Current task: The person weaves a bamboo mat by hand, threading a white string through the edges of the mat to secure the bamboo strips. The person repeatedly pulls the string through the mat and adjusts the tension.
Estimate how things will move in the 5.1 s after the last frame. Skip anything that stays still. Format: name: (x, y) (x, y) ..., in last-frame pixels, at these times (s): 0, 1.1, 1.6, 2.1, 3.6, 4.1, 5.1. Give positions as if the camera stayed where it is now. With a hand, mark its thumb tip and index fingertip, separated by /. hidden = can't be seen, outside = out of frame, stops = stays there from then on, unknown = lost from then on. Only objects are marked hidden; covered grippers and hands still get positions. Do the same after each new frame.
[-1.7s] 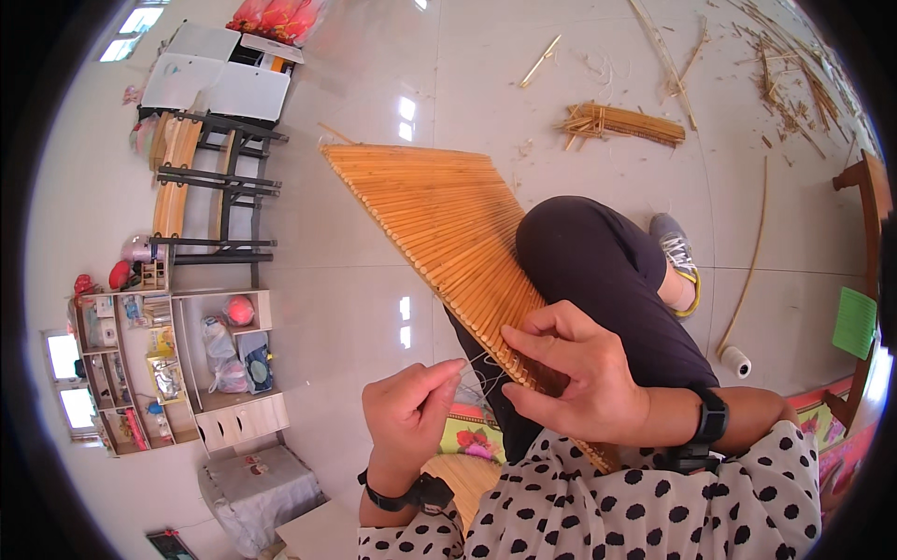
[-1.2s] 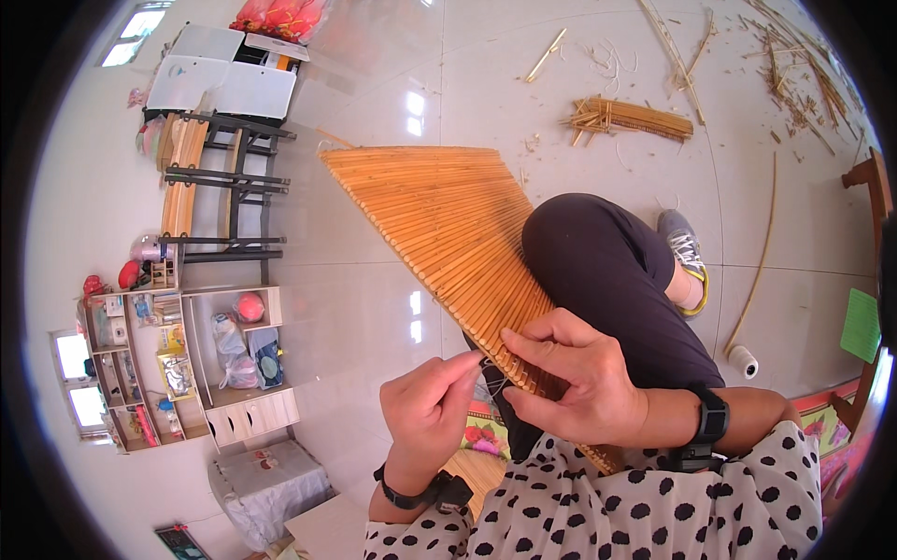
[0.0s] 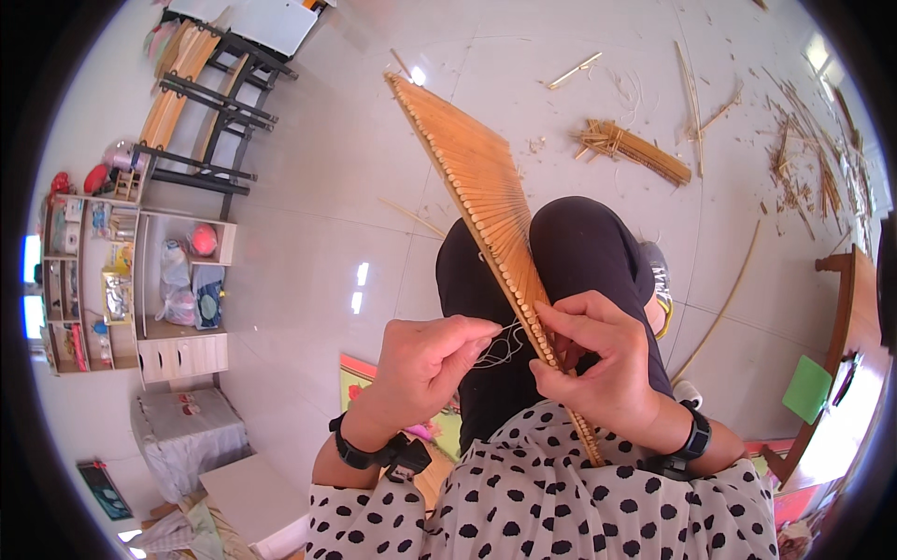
sewing needle: (510, 326) hidden hidden (491, 328) (484, 340) hidden hidden
left hand: (480, 338)/(493, 331) (491, 335)/(503, 319) (491, 328)/(503, 315) (470, 351)/(474, 340) (475, 357)/(496, 320) (461, 358)/(501, 307) (493, 324)/(497, 319)

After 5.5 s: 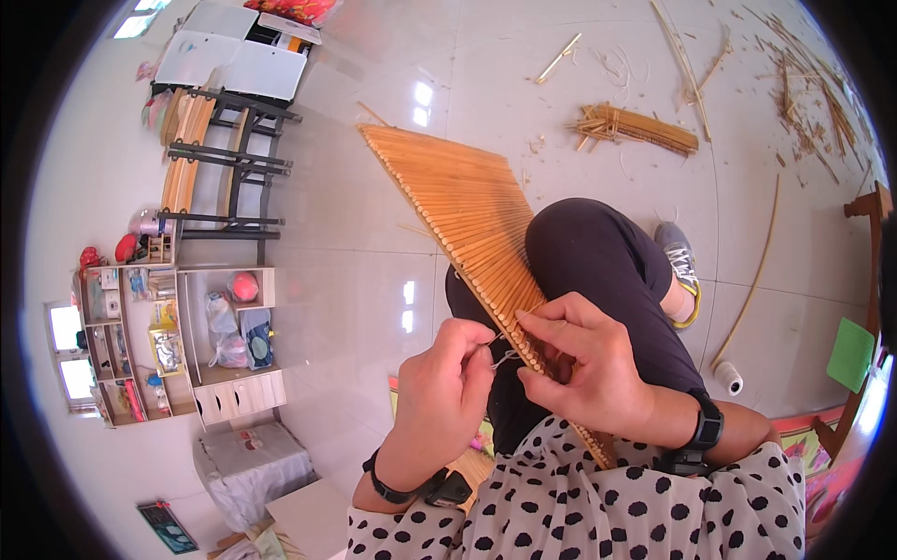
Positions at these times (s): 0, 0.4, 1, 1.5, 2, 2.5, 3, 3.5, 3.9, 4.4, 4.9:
bamboo strip mat: (474, 227) (474, 227) (492, 244) (536, 244) (417, 292) (387, 280) (466, 233) (494, 234) (472, 241) (459, 260) (485, 233)
white string: (505, 357) (514, 353) hidden hidden hidden hidden (550, 466) (460, 315) (570, 336) (517, 413) (544, 407)
sewing needle: (500, 336) (553, 299) (540, 272) hidden hidden hidden (543, 495) (566, 374) (573, 293) (509, 367) (546, 346)
left hand: (488, 346)/(482, 339) (507, 330)/(493, 321) (549, 332)/(515, 331) (487, 302)/(470, 284) (385, 291)/(381, 277) (539, 333)/(516, 346) (539, 491)/(526, 503) (240, 413)/(231, 406) (571, 338)/(554, 320) (490, 390)/(496, 384) (531, 373)/(527, 366)
right hand: (527, 372)/(519, 317) (539, 365)/(530, 312) (561, 347)/(540, 321) (581, 221)/(524, 178) (493, 274)/(509, 264) (552, 315)/(581, 315) (630, 264)/(650, 277) (622, 278)/(649, 300) (583, 332)/(614, 352) (543, 357)/(578, 382) (589, 338)/(607, 340)

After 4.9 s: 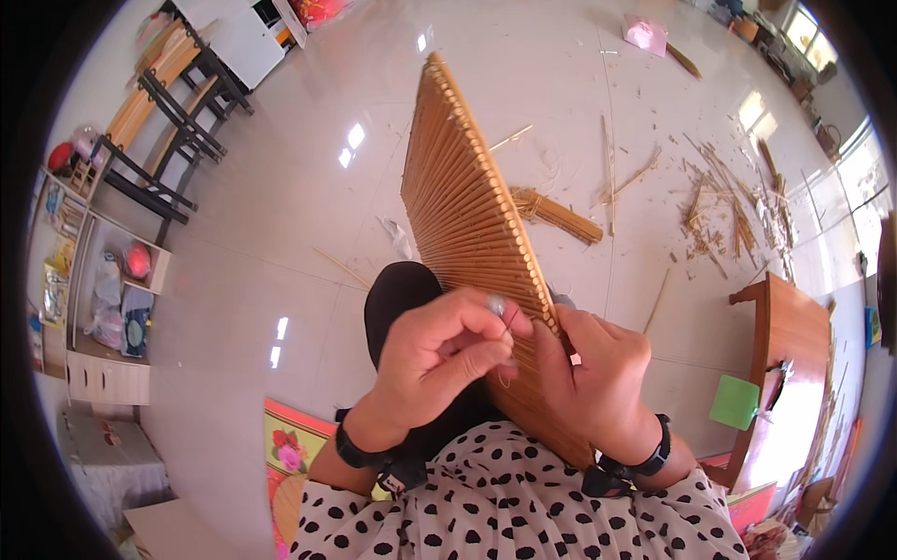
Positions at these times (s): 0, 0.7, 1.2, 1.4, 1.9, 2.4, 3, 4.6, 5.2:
bamboo strip mat: (474, 235) (492, 248) (489, 250) (488, 250) (471, 257) (459, 251) (456, 248) (417, 267) (384, 261)
white string: (506, 372) (535, 322) (532, 325) (532, 324) (497, 336) (456, 367) (460, 366) hidden hidden
sewing needle: (512, 321) (538, 329) (533, 332) (533, 331) (497, 342) (479, 345) (480, 338) hidden hidden
left hand: (498, 342)/(494, 337) (497, 356)/(514, 329) (492, 360)/(508, 335) (491, 360)/(511, 336) (444, 371)/(466, 348) (438, 364)/(459, 344) (449, 355)/(463, 341) (419, 375)/(403, 372) (401, 285)/(342, 219)
right hand: (537, 324)/(552, 326) (559, 325)/(568, 311) (557, 325)/(566, 314) (557, 326)/(565, 313) (519, 340)/(531, 330) (503, 347)/(519, 340) (497, 347)/(519, 350) (459, 406)/(467, 353) (444, 392)/(442, 363)

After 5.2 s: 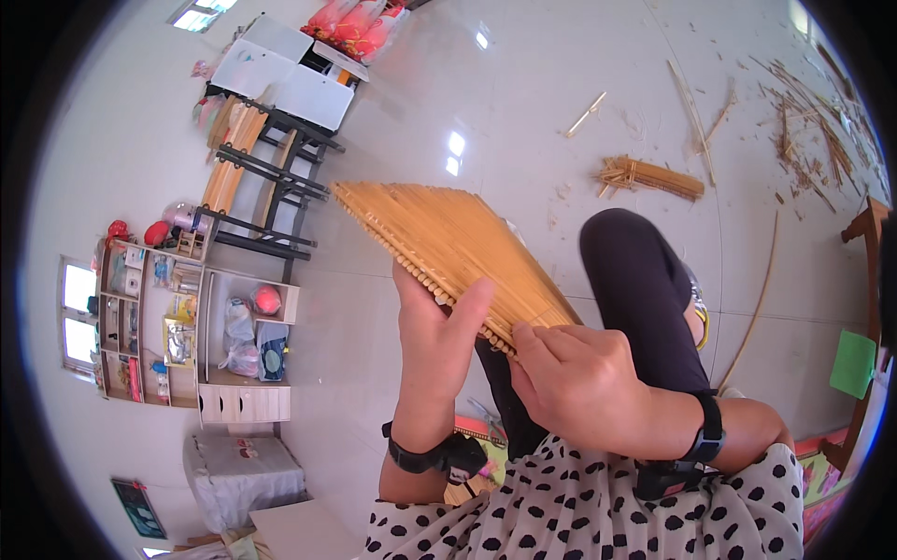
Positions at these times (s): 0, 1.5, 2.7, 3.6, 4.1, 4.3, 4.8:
bamboo strip mat: (460, 259) (453, 240) (530, 229) (542, 231) stops
white string: hidden (489, 348) hidden (547, 293) (574, 278) (585, 273) (587, 281)
left hand: (477, 278)/(421, 231) (457, 275)/(415, 233) (576, 292)/(572, 279) (530, 297)/(515, 284) (587, 286)/(575, 268) (577, 286)/(571, 275) (585, 304)/(575, 302)
right hand: (531, 371)/(525, 343) (514, 357)/(519, 309) (594, 295)/(599, 289) (603, 277)/(614, 280) stops

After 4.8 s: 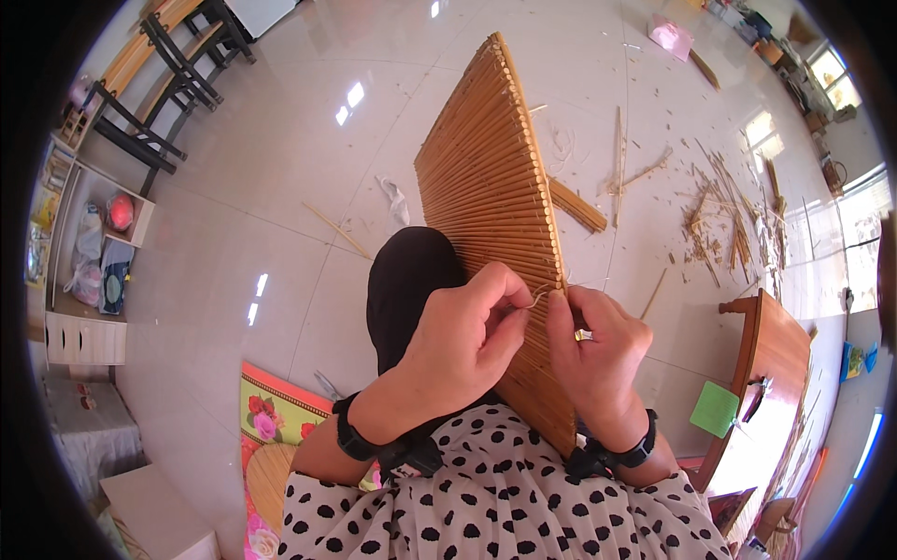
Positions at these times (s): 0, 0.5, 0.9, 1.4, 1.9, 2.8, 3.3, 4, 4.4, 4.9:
bamboo strip mat: (495, 224) (491, 220) (489, 223) (488, 221) (494, 223) (504, 223) (499, 218) (491, 209) (494, 225) (464, 206)
white string: (540, 294) (527, 295) (516, 297) (537, 291) (528, 295) (545, 293) (548, 291) (521, 295) (474, 321) (452, 331)
sewing needle: hidden (525, 302) (483, 315) (502, 311) (522, 307) (547, 304) (535, 303) (519, 302) (507, 298) hidden
left hand: (524, 316)/(516, 312) (499, 310)/(504, 309) (464, 330)/(460, 320) (521, 304)/(509, 301) (504, 321)/(494, 319) (519, 325)/(508, 318) (521, 318)/(511, 311) (479, 324)/(499, 304) (457, 317)/(494, 295) (430, 326)/(466, 302)
right hand: (552, 294)/(564, 303) (549, 298)/(556, 302) (544, 296)/(554, 305) (546, 296)/(555, 305) (551, 297)/(559, 299) (569, 300)/(579, 294) (561, 304)/(572, 296) (535, 307)/(550, 297) (517, 316)/(543, 298) (489, 331)/(514, 309)

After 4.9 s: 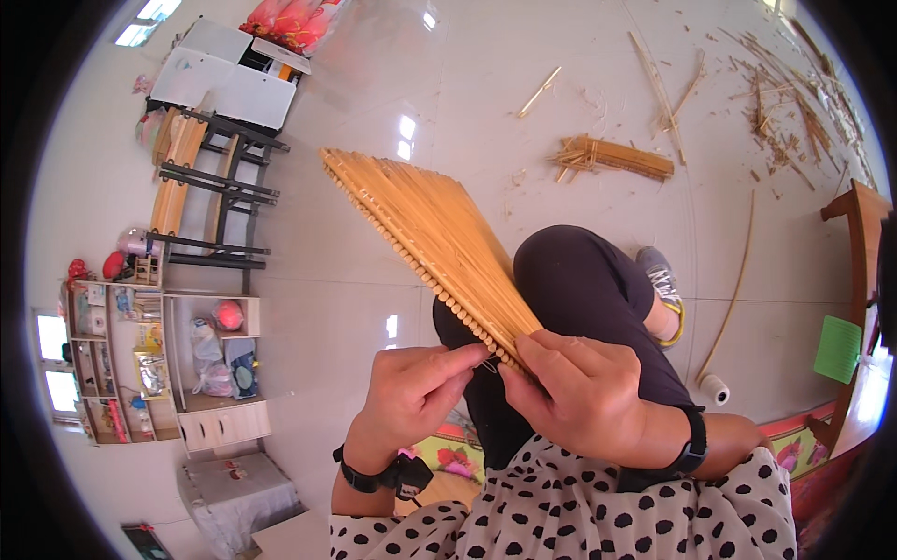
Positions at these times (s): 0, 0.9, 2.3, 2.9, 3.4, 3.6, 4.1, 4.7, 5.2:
bamboo strip mat: (446, 259) (448, 253) (448, 254) (437, 278) (434, 281) (434, 279) (448, 255) (449, 242) (447, 237)
white string: (492, 367) hidden hidden hidden hidden hidden (480, 362) (483, 352) (493, 346)
left hand: (464, 371)/(482, 346) (446, 385)/(480, 354) (463, 365)/(475, 352) (417, 379)/(420, 373) (417, 387)/(414, 381) (425, 388)/(421, 382) (470, 365)/(476, 346) (477, 359)/(500, 321) (478, 346)/(497, 319)
right hand: (512, 367)/(525, 344) (509, 377)/(521, 347) (508, 376)/(520, 346) (471, 404)/(474, 371) (469, 407)/(473, 375) (475, 409)/(477, 375) (501, 384)/(519, 346) (524, 350)/(527, 323) (519, 348)/(522, 319)

